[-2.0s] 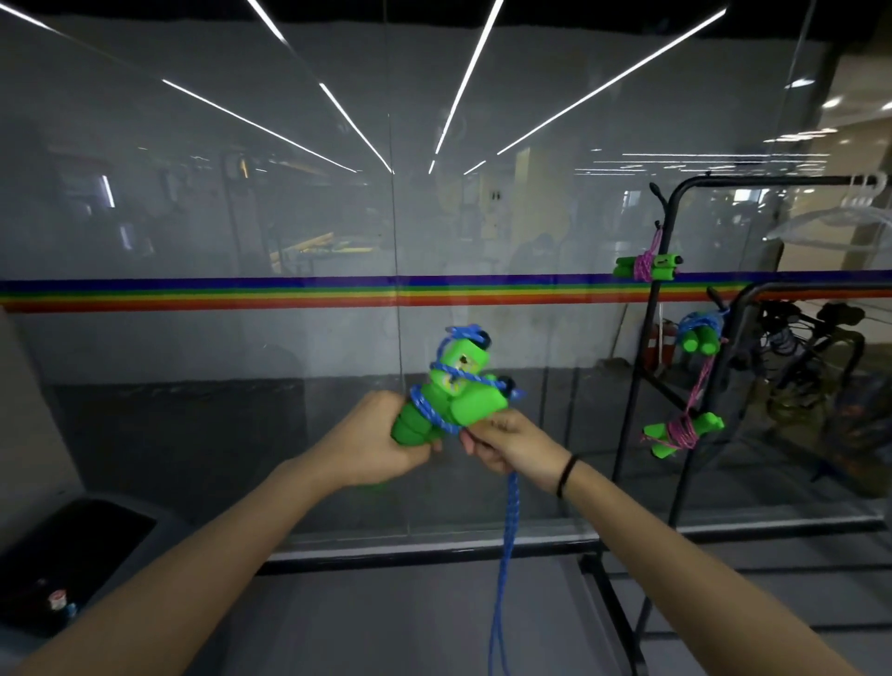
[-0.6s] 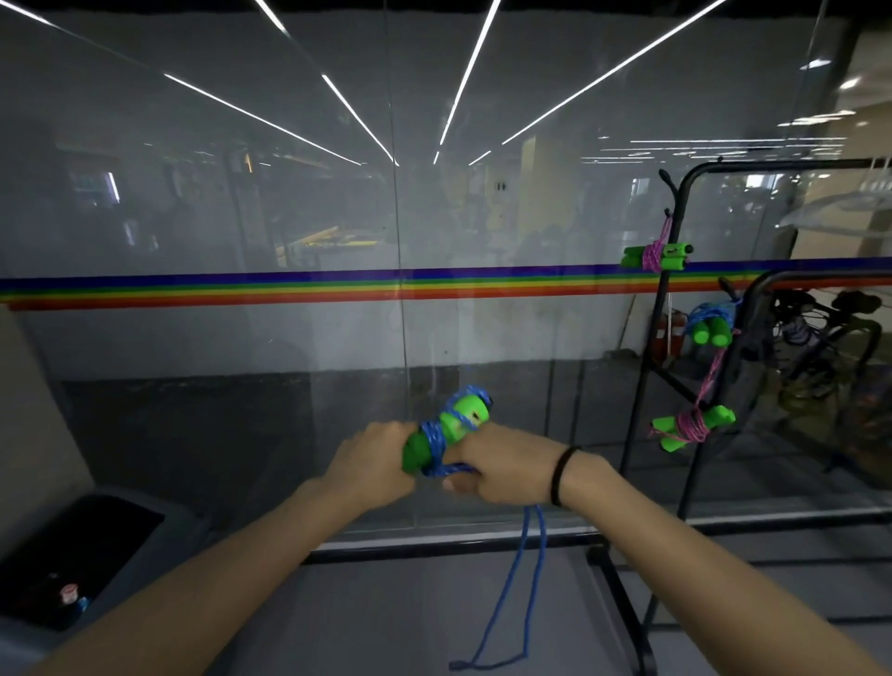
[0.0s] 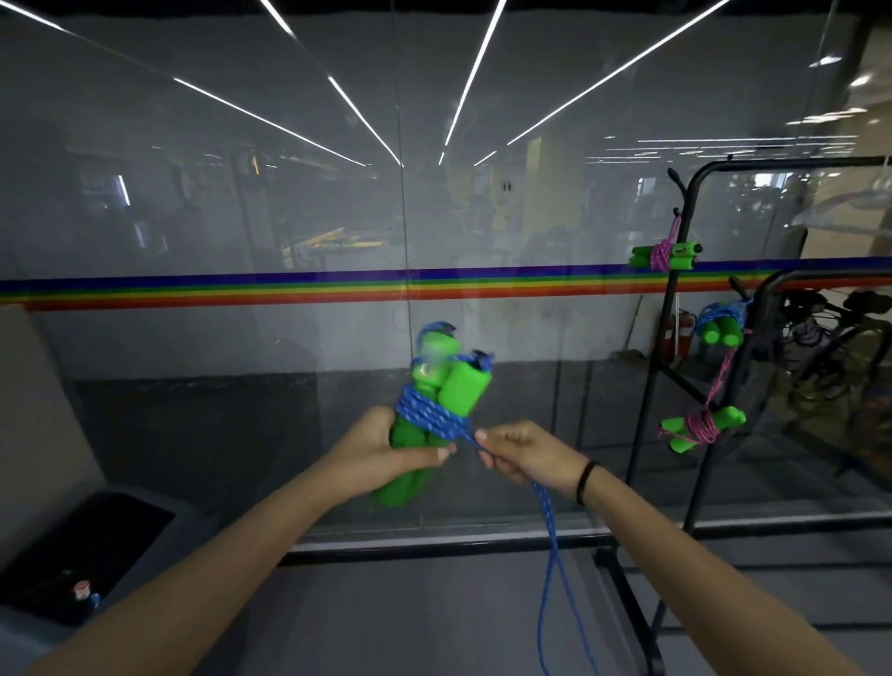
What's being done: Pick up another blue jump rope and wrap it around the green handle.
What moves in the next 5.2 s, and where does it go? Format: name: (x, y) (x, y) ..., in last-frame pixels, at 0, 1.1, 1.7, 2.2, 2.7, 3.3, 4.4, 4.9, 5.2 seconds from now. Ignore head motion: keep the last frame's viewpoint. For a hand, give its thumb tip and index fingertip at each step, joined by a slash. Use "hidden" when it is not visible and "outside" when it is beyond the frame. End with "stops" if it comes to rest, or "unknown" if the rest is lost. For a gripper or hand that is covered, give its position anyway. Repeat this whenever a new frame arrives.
blue jump rope with green handles: (432, 413) (429, 393) (483, 506) (409, 412) (470, 501) (481, 438) (471, 410) (470, 415) (468, 418)
left hand: (447, 457)/(446, 449) (427, 434)/(410, 392) (469, 529)/(462, 507) (431, 450)/(391, 405) (448, 513)/(459, 458) (507, 476)/(496, 467) (507, 435)/(486, 406) (500, 454)/(490, 425) (495, 448)/(479, 417)
right hand: (469, 436)/(489, 468) (465, 458)/(469, 493) (473, 435)/(477, 450) (466, 465)/(481, 497) (462, 490)/(472, 480) (502, 445)/(522, 455) (484, 412)/(493, 410) (488, 417)/(494, 412) (485, 424)/(490, 409)

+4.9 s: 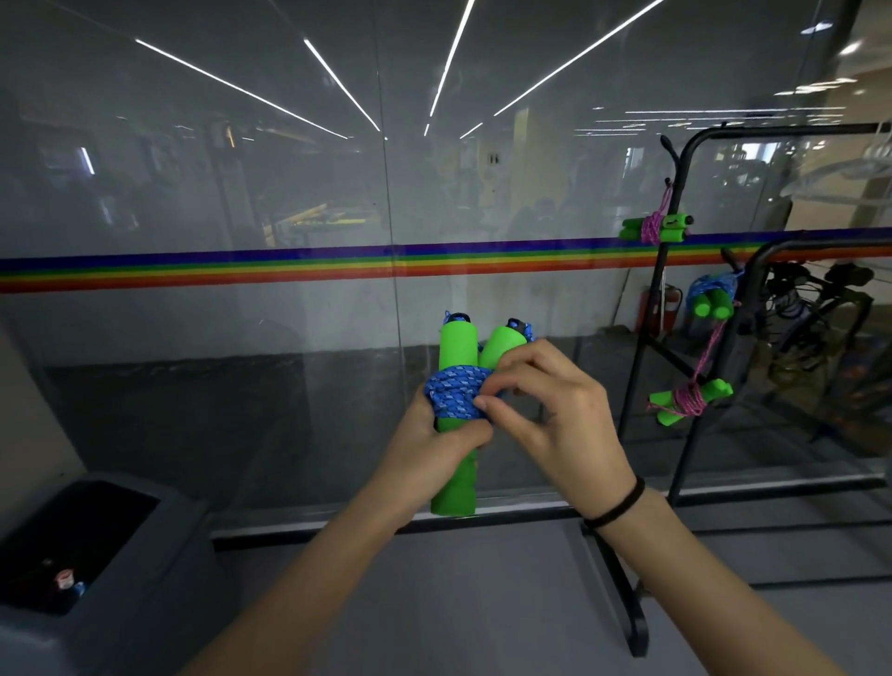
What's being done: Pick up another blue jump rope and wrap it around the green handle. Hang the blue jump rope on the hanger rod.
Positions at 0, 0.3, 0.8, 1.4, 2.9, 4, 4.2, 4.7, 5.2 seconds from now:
blue jump rope with green handles: (460, 394) (457, 397) (450, 417) (393, 438) (383, 427) (443, 540) (443, 550) (459, 539) (521, 448)
left hand: (491, 434)/(480, 404) (486, 428)/(469, 396) (482, 444)/(462, 426) (425, 464)/(412, 446) (405, 450)/(412, 456) (468, 600)/(474, 556) (475, 571)/(476, 568) (462, 485)/(449, 517) (522, 398)/(522, 396)
right hand: (478, 396)/(485, 390) (475, 404)/(480, 387) (463, 421)/(478, 417) (418, 442)/(423, 436) (478, 372)/(472, 383) (450, 436)/(450, 446) (452, 442)/(451, 453) (478, 442)/(479, 452) (522, 374)/(525, 378)

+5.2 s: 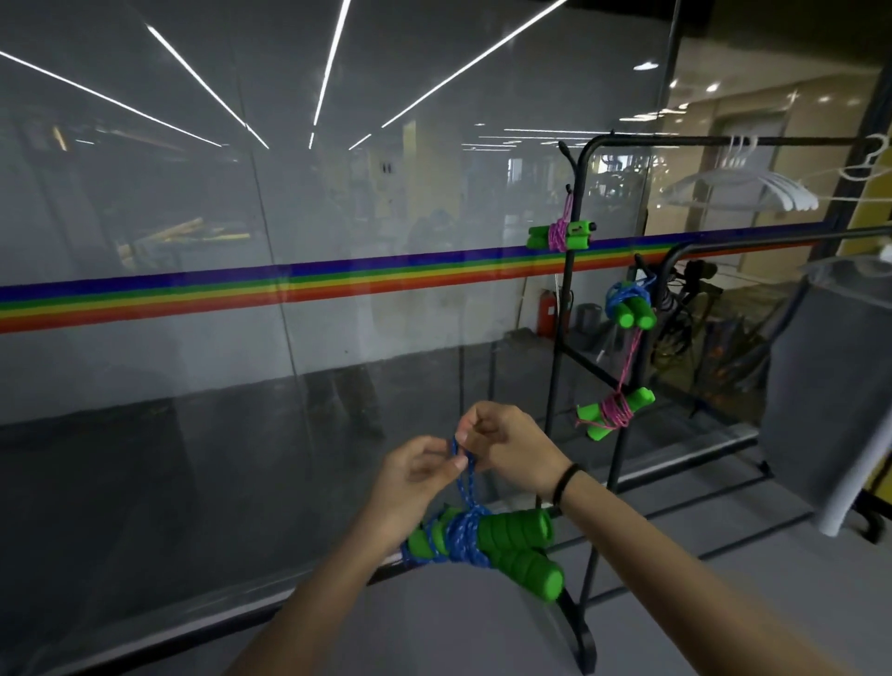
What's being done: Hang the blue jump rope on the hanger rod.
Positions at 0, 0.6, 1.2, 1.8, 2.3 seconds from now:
blue jump rope with green handles: (467, 538) (516, 316) (520, 192) (550, 200) (549, 204)
left hand: (460, 465)/(459, 460) (513, 267)/(515, 267) (538, 150)/(540, 152) (570, 164)/(571, 162) (568, 169)/(571, 165)
right hand: (456, 432)/(461, 439) (522, 273)/(525, 263) (545, 149)/(546, 147) (579, 156)/(579, 154) (575, 169)/(579, 165)

